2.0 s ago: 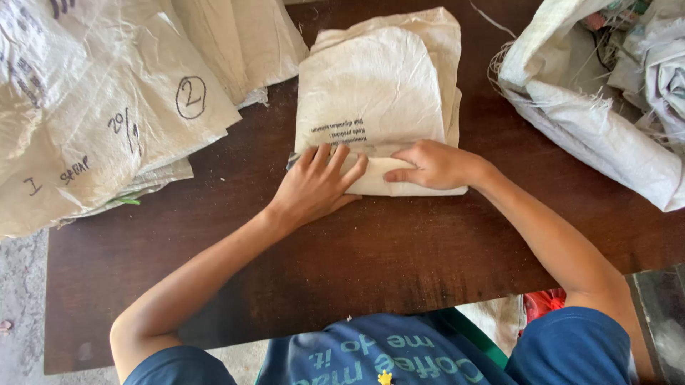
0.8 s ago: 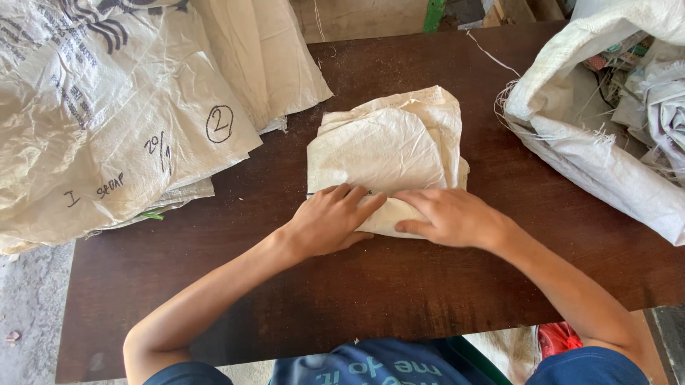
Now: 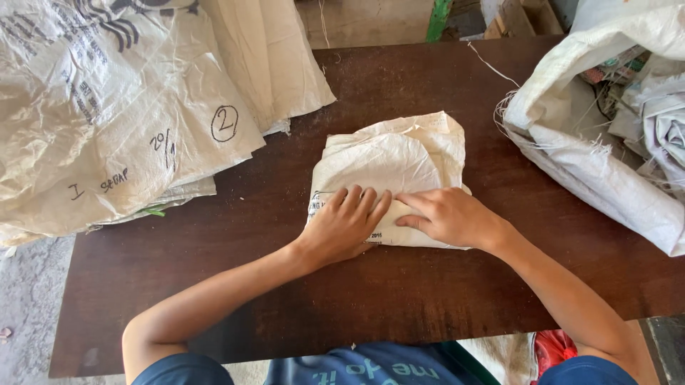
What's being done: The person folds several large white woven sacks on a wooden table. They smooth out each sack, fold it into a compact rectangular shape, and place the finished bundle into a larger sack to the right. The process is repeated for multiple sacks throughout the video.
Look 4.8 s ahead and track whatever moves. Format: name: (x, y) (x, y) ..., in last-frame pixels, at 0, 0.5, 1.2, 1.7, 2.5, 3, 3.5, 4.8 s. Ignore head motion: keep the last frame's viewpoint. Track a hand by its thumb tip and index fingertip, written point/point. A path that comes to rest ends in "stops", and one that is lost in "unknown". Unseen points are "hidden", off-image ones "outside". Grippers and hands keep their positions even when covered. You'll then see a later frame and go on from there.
white woven sack with small black print: (390, 184) (387, 185) (394, 207) (385, 200) (404, 211) (398, 199) (395, 197) (419, 213)
left hand: (373, 242)/(383, 188) (368, 238)/(365, 182) (374, 257)/(386, 190) (360, 232)/(358, 179) (356, 230)/(394, 177) (360, 232)/(379, 164) (360, 233)/(381, 165) (354, 208)/(396, 178)
right hand: (398, 229)/(396, 200) (395, 238)/(393, 190) (411, 250)/(401, 198) (397, 243)/(396, 184) (420, 233)/(411, 190) (410, 236)/(404, 174) (416, 220)/(403, 171) (428, 248)/(408, 175)

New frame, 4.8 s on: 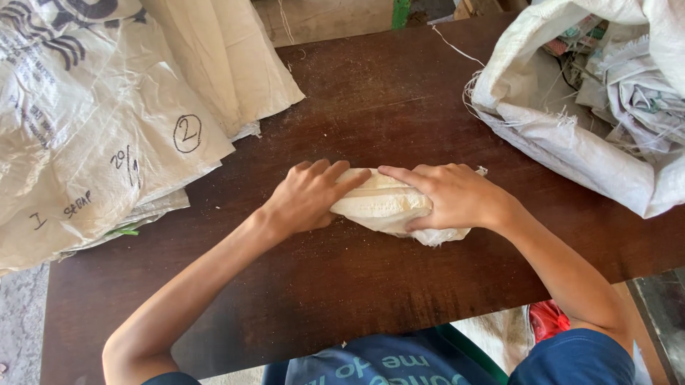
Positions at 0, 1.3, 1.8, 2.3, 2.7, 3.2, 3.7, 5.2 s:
white woven sack with small black print: (394, 203) (569, 114) hidden hidden hidden hidden hidden hidden
white woven sack marked with a circled 2: (91, 128) (91, 128) (91, 128) (91, 128) (91, 128) (91, 128) (55, 120) (328, 45)
large open white sack with frayed rim: (589, 96) (669, 142) outside (676, 110) (475, 104) stops
left hand: (330, 206)/(367, 171) (525, 48)/(542, 35) (530, 57)/(540, 40) (501, 55)/(502, 38) (422, 97)/(409, 82) (148, 145)/(124, 137) (124, 156)/(98, 140) (290, 69)/outside
right hand: (405, 237)/(379, 167) (603, 89)/(582, 90) unknown

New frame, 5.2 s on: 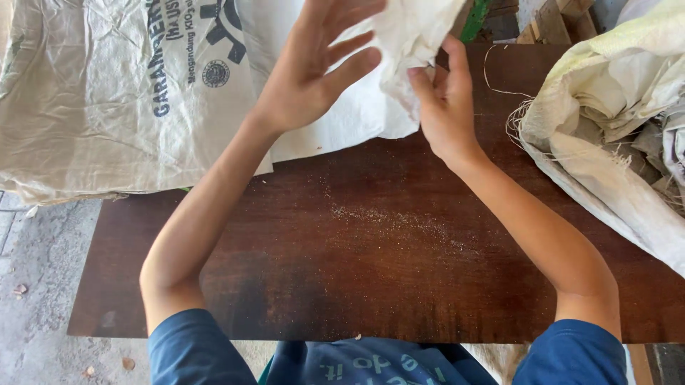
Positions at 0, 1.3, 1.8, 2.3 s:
white woven sack marked with a circled 2: (412, 43) (324, 161) (341, 176) (342, 185)
right hand: (408, 71)/(426, 34) (522, 211)/(526, 187) (539, 247)/(543, 214) (550, 246)/(556, 214)

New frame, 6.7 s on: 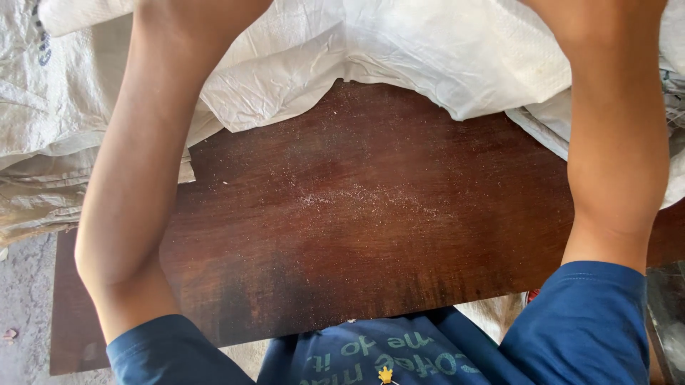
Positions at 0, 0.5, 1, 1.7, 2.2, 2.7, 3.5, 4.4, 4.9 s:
white woven sack marked with a circled 2: hidden hidden (368, 124) (377, 157) (372, 162) (366, 91) (367, 91) (350, 87) (346, 90)

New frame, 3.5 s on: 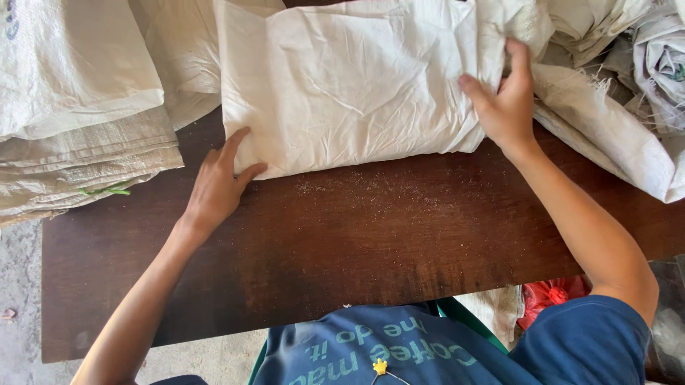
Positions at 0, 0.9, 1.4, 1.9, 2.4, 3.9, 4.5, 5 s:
white woven sack marked with a circled 2: (364, 86) (346, 81) (342, 85) (340, 113) (343, 114) (340, 181) (343, 101) (347, 85)
left hand: (264, 166)/(244, 125) (305, 164)/(318, 126) (297, 163)/(320, 130) (302, 164)/(301, 116) (334, 145)/(324, 90) (324, 156)/(297, 110) (308, 106)/(310, 92) (302, 94)/(298, 78)
right hand: (460, 78)/(498, 43) (422, 137)/(427, 90) (462, 129)/(459, 98) (466, 108)/(472, 70) (378, 146)/(365, 95) (382, 169)/(351, 109) (406, 94)/(440, 57) (400, 86)/(429, 17)

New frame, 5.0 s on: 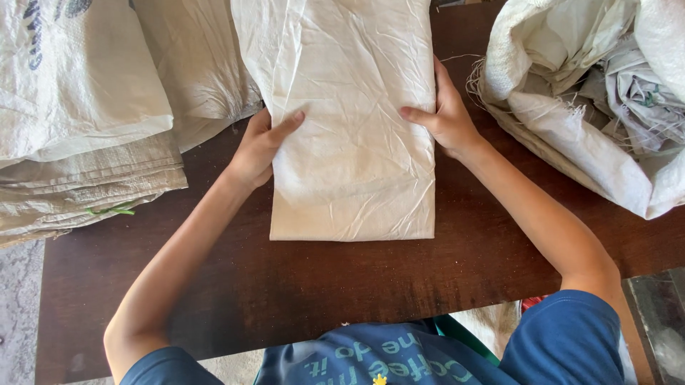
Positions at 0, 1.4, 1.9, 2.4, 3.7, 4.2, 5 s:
white woven sack marked with a circled 2: (348, 112) (358, 130) (344, 123) (351, 122) (357, 143) (348, 154) (345, 151)
left hand: (306, 121)/(302, 106) (338, 216)/(353, 199) (333, 195)/(333, 190) (325, 188)/(357, 166) (346, 234)/(354, 180) (341, 231)/(350, 195) (325, 219)/(333, 192)
right hand: (398, 114)/(423, 53) (408, 119)/(405, 104) (383, 208)/(383, 195) (388, 186)/(382, 180) (378, 206)/(372, 191) (380, 213)/(358, 179) (375, 224)/(366, 185)

